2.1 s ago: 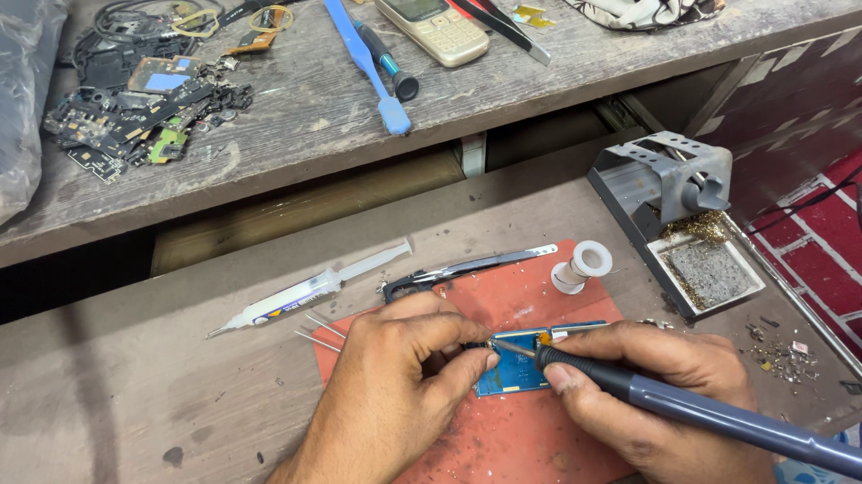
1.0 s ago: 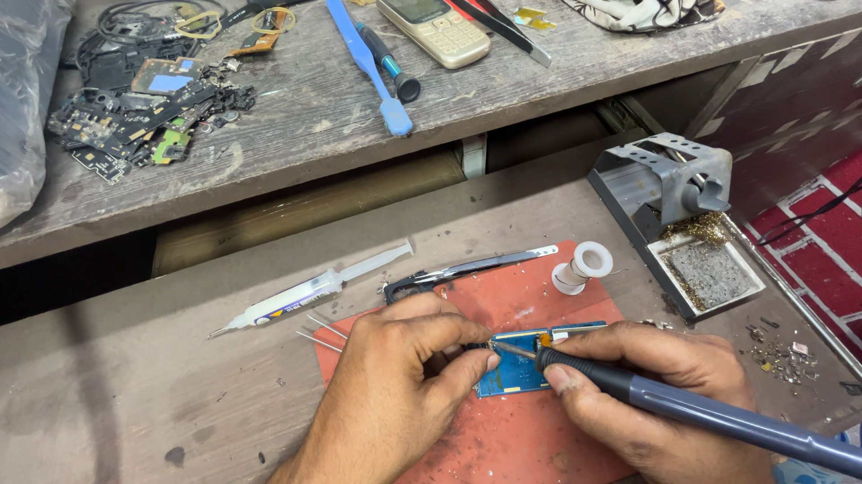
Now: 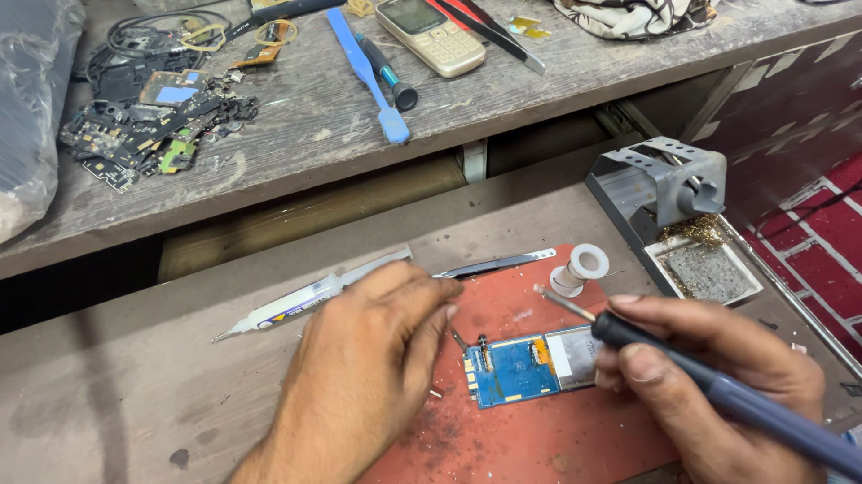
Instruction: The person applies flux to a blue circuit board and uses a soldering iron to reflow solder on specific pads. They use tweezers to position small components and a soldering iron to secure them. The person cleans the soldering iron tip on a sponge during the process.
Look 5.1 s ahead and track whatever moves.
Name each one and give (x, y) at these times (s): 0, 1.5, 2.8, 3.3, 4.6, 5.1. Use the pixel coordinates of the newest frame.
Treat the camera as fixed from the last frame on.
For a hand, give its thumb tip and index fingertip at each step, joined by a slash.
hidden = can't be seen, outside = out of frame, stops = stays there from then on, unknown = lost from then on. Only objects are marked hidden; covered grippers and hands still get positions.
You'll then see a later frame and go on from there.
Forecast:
blue-handled soldering iron: (721, 390) (579, 401) (579, 404) (579, 405) (581, 409) (578, 412)
black tweezers with perforated silver end: (482, 268) (481, 250) (438, 285) (440, 291) (475, 320) (478, 322)
blue circuit board with display: (531, 367) (511, 351) stops
left hand: (440, 317)/(452, 302) (459, 317)/(439, 315) (480, 327)/(473, 311) (475, 327)/(465, 316) (485, 350)/(475, 320) (475, 348)/(471, 329)
right hand: (637, 352)/(625, 307) (538, 393)/(528, 360) (536, 394)/(524, 366) (539, 397)/(524, 359) (546, 398)/(532, 365) (547, 398)/(530, 365)

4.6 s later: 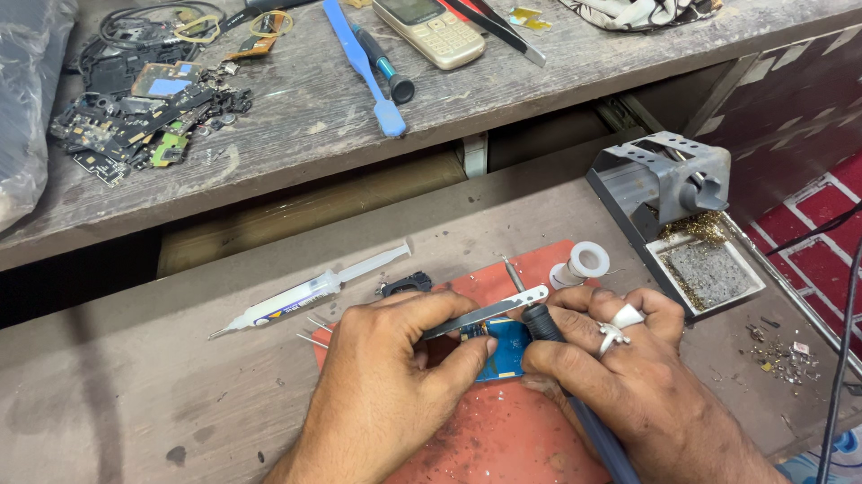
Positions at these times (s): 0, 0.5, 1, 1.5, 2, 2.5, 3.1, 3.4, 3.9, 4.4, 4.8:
blue-handled soldering iron: (580, 407) (578, 410) (580, 409) (582, 407) (583, 406) (724, 397) (643, 423) (634, 425) (631, 422) (634, 423) (655, 421)
right hand: (545, 396)/(531, 363) (546, 395)/(529, 363) (536, 400)/(530, 362) (532, 394)/(533, 359) (532, 398)/(531, 362) (639, 333)/(645, 296) (564, 393)/(565, 356) (552, 399)/(552, 354) (553, 401)/(552, 356) (553, 399)/(552, 355) (576, 384)/(580, 343)

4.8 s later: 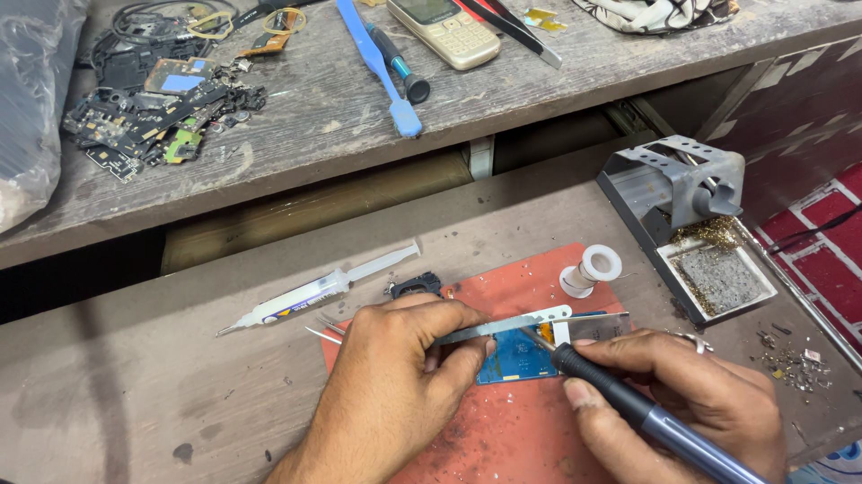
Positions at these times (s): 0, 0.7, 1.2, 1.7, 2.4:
blue-handled soldering iron: (663, 426) (662, 415) (661, 410) stops
black tweezers with perforated silver end: (492, 327) (470, 255) (456, 262) (403, 338) (386, 310)
left hand: (482, 348)/(487, 326) (446, 297)/(456, 286) (448, 305)/(472, 240) (404, 357)/(406, 341) (412, 328)/(382, 340)
right hand: (582, 388)/(587, 347) (581, 382)/(579, 343) (576, 377)/(576, 340) (573, 378)/(574, 342) (572, 372)/(573, 340)

